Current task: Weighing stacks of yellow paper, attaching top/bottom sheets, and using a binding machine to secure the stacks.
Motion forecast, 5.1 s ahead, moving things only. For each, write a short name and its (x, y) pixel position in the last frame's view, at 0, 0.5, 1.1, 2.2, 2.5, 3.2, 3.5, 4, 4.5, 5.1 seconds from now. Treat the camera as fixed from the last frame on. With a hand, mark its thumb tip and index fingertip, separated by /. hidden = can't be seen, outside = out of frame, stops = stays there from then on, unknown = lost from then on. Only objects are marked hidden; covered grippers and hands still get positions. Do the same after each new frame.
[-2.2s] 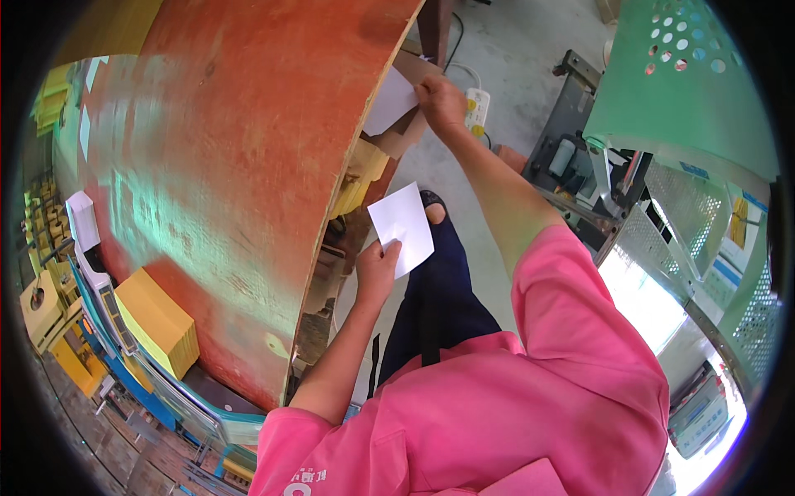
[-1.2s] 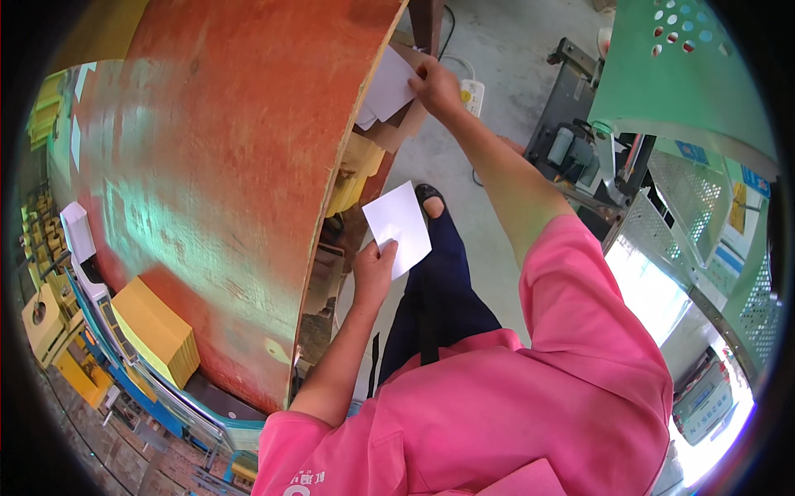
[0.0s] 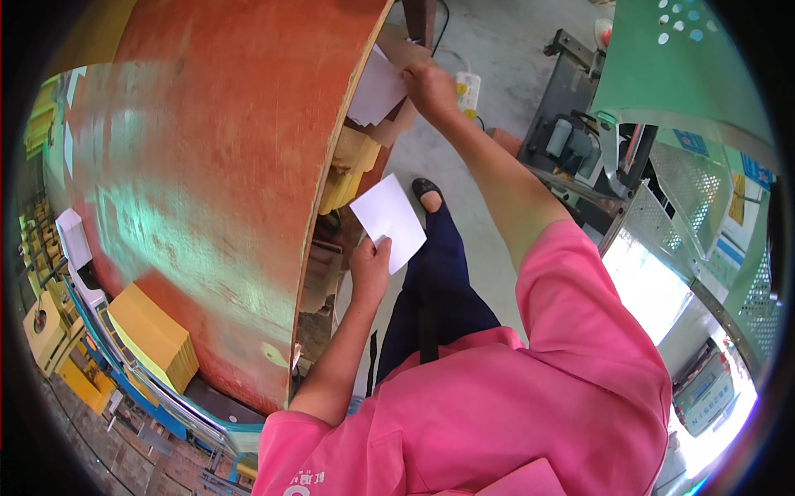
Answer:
white paper sheet: (389, 221) (373, 196) (375, 82) (374, 107) (373, 109) (370, 117) (417, 169) (252, 347) hidden hidden
white paper sheet: (379, 86) (380, 84) (376, 70) (375, 82) (378, 81) (387, 82) (434, 147) (380, 132) (222, 16) (197, 44)
left hand: (387, 240)/(386, 235) (366, 211)/(341, 177) (388, 95)/(381, 102) (379, 111)/(376, 110) (381, 113)/(374, 111) (370, 122)/(365, 120) (440, 208)/(437, 208) (247, 364)/(204, 320) unknown
right hand: (401, 74)/(405, 74) (411, 84)/(411, 77) (396, 102)/(399, 98) (386, 100)/(388, 102) (379, 102)/(382, 109) (403, 65)/(414, 59) (442, 171)/(433, 172) (432, 193)/(420, 144) outside (245, 27)/(233, 6)

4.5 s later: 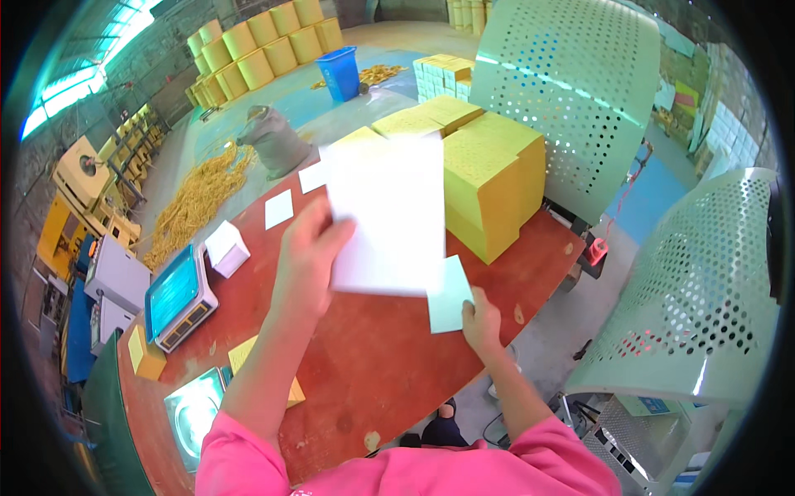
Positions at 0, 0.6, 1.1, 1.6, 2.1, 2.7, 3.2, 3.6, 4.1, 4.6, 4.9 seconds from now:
white paper sheet: (386, 216) (453, 154) (459, 156) (459, 157) (459, 159) (471, 178) (418, 393) (412, 433) (592, 489) hidden hidden
white paper sheet: (450, 295) (438, 301) (438, 301) (438, 300) (446, 305) (489, 247) (481, 380) (475, 458) outside outside outside
thick stack of yellow paper: (478, 198) (478, 198) (478, 198) (478, 198) (478, 198) (461, 216) (413, 377) (416, 414) (581, 495) (572, 488) (566, 486)
left hand: (353, 222)/(357, 213) (438, 156)/(438, 157) (428, 158)/(438, 171) (429, 159)/(434, 172) (427, 134)/(417, 147) (467, 157)/(458, 156) (415, 368)/(440, 339) (418, 428)/(428, 376) (586, 493)/(599, 464) (578, 486)/(584, 469) (567, 477)/(570, 466)
right hand: (468, 303)/(470, 289) (458, 312)/(459, 299) (458, 311)/(458, 298) (458, 310)/(459, 297) (472, 313)/(468, 308) (509, 257)/(512, 247) (464, 409)/(455, 395) (491, 471)/(489, 455) outside outside outside

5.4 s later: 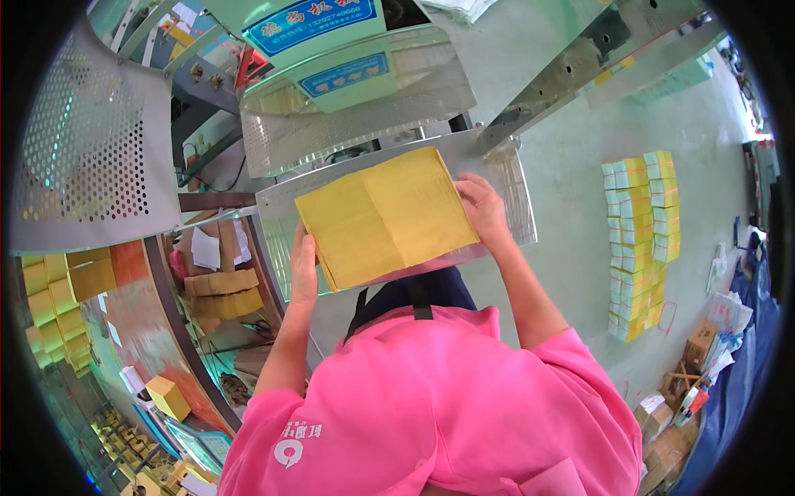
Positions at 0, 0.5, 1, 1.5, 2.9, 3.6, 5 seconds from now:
white paper sheet: (457, 188) (452, 192) (450, 190) (450, 191) (448, 194) (449, 192) (439, 179)
left hand: (307, 237)/(311, 215) (305, 237)/(312, 220) (305, 238)/(311, 221) (304, 236)/(311, 221) (302, 236)/(310, 221) (300, 238)/(306, 222) (313, 233)/(328, 224)
right hand: (466, 199)/(455, 185) (449, 192)/(444, 183) (456, 185)/(444, 188) (459, 186)/(448, 190) (451, 190)/(448, 196) (457, 189)/(449, 196) (449, 191)/(439, 180)

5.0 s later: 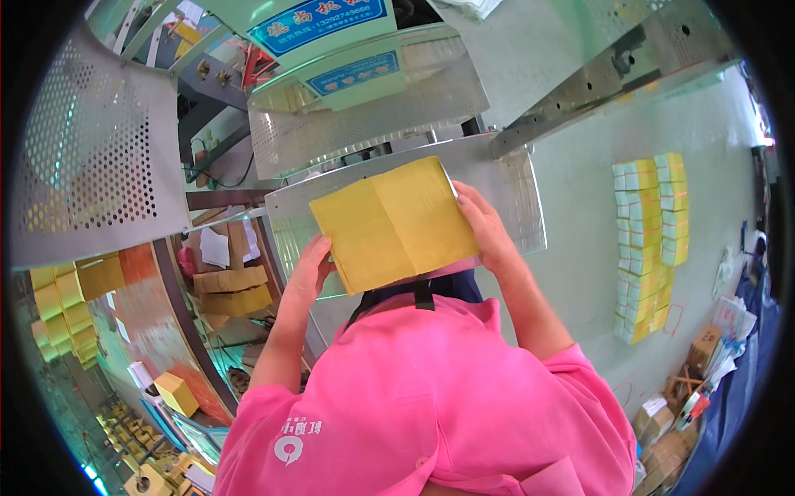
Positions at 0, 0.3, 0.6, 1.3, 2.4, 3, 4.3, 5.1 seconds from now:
white paper sheet: hidden (309, 185) (328, 212) (346, 192) hidden (307, 195) hidden hidden
white paper sheet: (451, 186) hidden hidden hidden hidden (503, 161) (475, 184) hidden
thick stack of yellow paper: (394, 224) (409, 176) (412, 188) (432, 171) (432, 171) (409, 178) (403, 211) (413, 146)
left hand: (324, 238)/(339, 228) (354, 241)/(341, 200) (378, 249)/(357, 213) (394, 226)/(386, 206) (399, 223)/(389, 204) (361, 227)/(357, 210) (311, 227)/(331, 227) (347, 155)/(356, 137)
right hand: (461, 199)/(451, 186) (500, 154)/(479, 142) (483, 177)/(476, 157) (515, 167)/(513, 163) (480, 202)/(480, 166) (481, 200)/(484, 174) (477, 177)/(480, 185) (485, 122)/(466, 113)

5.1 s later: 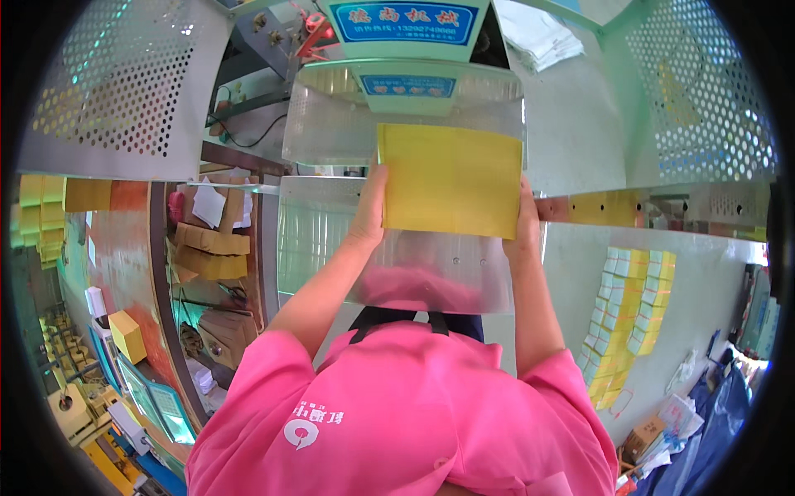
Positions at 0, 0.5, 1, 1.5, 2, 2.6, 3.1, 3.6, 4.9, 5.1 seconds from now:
thick stack of yellow paper: (448, 181) (447, 180) (449, 176) (457, 175) (449, 177) (433, 230) (433, 230) (462, 306) (608, 393) (615, 387)
left hand: (385, 167)/(396, 151) (381, 174)/(388, 155) (389, 162)/(401, 158) (407, 157)/(419, 155) (395, 166)/(406, 158) (364, 229)/(358, 222) (338, 197)/(349, 202) (421, 274)/(429, 266) (619, 367)/(614, 373) (618, 369)/(616, 373)
right hand: (524, 183)/(507, 167) (524, 185)/(512, 165) (518, 180)/(508, 160) (517, 179)/(506, 170) (508, 181)/(505, 166) (506, 227)/(505, 214) (499, 232)/(500, 226) (516, 303)/(512, 288) (615, 398)/(608, 394) (625, 387)/(618, 385)

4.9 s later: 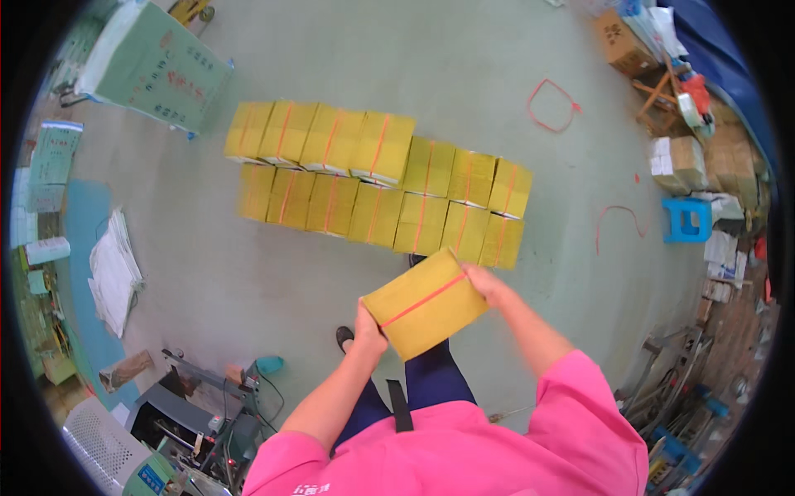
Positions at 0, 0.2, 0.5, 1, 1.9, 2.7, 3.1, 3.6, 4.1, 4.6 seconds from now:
thick stack of yellow paper: (425, 304) (450, 240) (446, 178) (433, 166) hidden hidden hidden hidden hidden hidden
left hand: (365, 296)/(385, 291) (403, 246)/(419, 240) (405, 197)/(418, 193) (394, 253)/(396, 262) (401, 453)/(405, 442) (432, 489)/(433, 482) outside outside outside outside
right hand: (457, 267)/(447, 274) (469, 197)/(465, 207) (447, 138)/(446, 150) (439, 125)/(440, 118) (435, 334)/(423, 331) (294, 449)/(295, 446) outside outside outside outside

